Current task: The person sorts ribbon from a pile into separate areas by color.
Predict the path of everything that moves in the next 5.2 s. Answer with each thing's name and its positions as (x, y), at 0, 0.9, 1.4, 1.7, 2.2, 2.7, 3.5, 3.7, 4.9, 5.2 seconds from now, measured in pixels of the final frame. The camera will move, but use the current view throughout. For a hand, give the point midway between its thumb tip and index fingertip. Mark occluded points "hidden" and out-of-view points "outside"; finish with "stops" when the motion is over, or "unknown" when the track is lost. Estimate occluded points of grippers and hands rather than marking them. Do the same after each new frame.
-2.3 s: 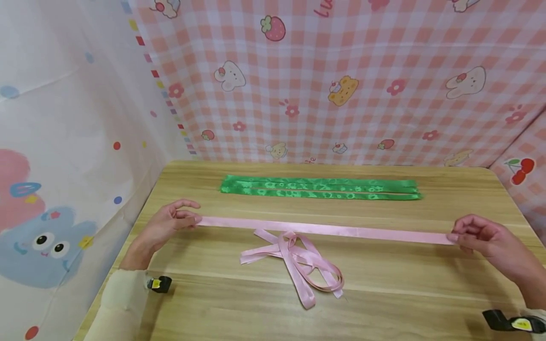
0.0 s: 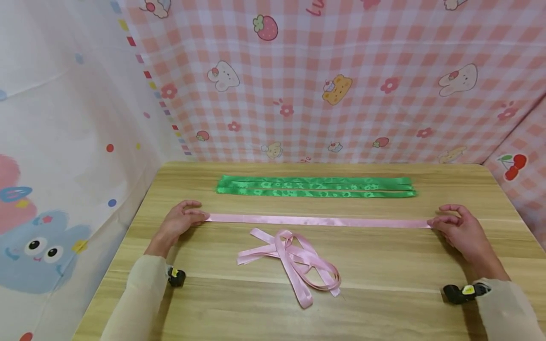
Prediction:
pink satin ribbon: (291, 269) (291, 269) (291, 269) (291, 269) (289, 262) (295, 248) (299, 233) (301, 229) (302, 225) (304, 229)
left hand: (206, 208) (222, 204) (272, 223) (282, 235) (280, 243) (279, 235) (265, 223) (259, 218) (231, 212) (218, 214)
right hand: (426, 213) (400, 217) (322, 244) (294, 258) (289, 263) (303, 251) (330, 228) (339, 224) (370, 226) (386, 227)

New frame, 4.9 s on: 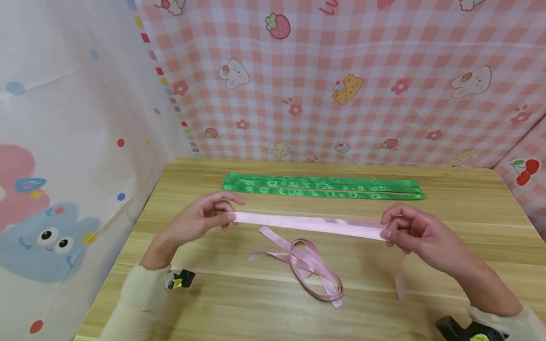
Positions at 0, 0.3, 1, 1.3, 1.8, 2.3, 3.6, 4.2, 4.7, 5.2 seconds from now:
pink satin ribbon: (309, 224) (311, 229) (316, 240) (318, 243) (320, 242) (324, 234) (328, 228) (328, 227) (329, 227) (338, 227)
left hand: (238, 209) (225, 211) (209, 221) (207, 223) (203, 223) (207, 218) (209, 213) (208, 211) stops
right hand: (379, 227) (394, 228) (420, 243) (426, 244) (438, 244) (441, 235) (437, 228) (436, 228) (436, 227) (436, 223)

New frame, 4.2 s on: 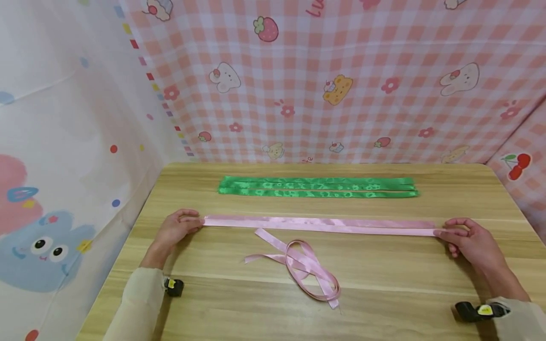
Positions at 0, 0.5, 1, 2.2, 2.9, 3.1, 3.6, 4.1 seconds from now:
pink satin ribbon: (313, 271) (313, 271) (313, 271) (313, 271) (303, 262) (303, 260) (304, 247) (302, 238)
left hand: (204, 215) (203, 214) (201, 212) (289, 237) (297, 235) (296, 233) (294, 230) (274, 230)
right hand: (430, 225) (431, 224) (430, 220) (306, 241) (302, 237) (304, 235) (314, 230) (359, 217)

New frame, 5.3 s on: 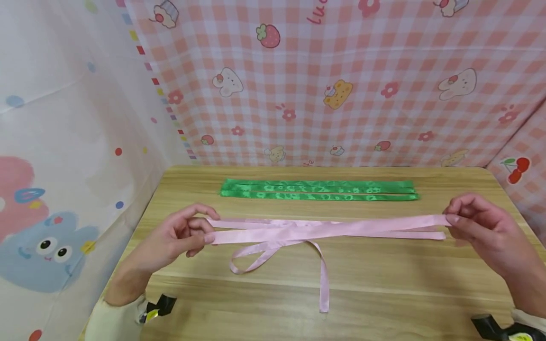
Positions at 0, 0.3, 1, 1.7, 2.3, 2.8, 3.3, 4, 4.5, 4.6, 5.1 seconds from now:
pink satin ribbon: (326, 229) (323, 227) (315, 239) (315, 230) (315, 235) stops
pink satin ribbon: (275, 246) (275, 246) (275, 246) (275, 246) (275, 246) (275, 246) (275, 246) (274, 252) (282, 277) (285, 278) (293, 256)
left hand: (217, 228) (214, 222) (205, 225) (204, 217) (202, 220) (203, 221) (205, 221) (255, 254) (274, 262) (275, 260) (259, 248)
right hand: (438, 214) (432, 218) (425, 239) (424, 227) (425, 233) (426, 234) (420, 230) (304, 245) (286, 270) (290, 270) (327, 247)

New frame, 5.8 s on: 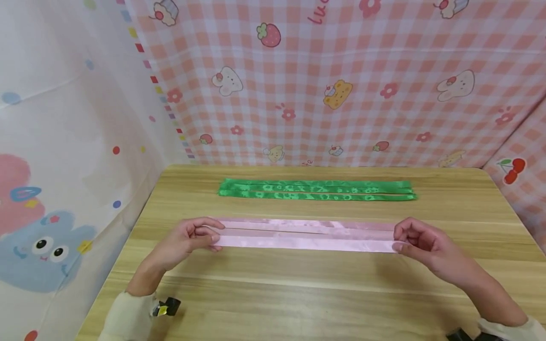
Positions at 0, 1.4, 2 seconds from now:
pink satin ribbon: (304, 243) (316, 249) hidden
left hand: (223, 231) (197, 233) unknown
right hand: (388, 241) (437, 248) unknown

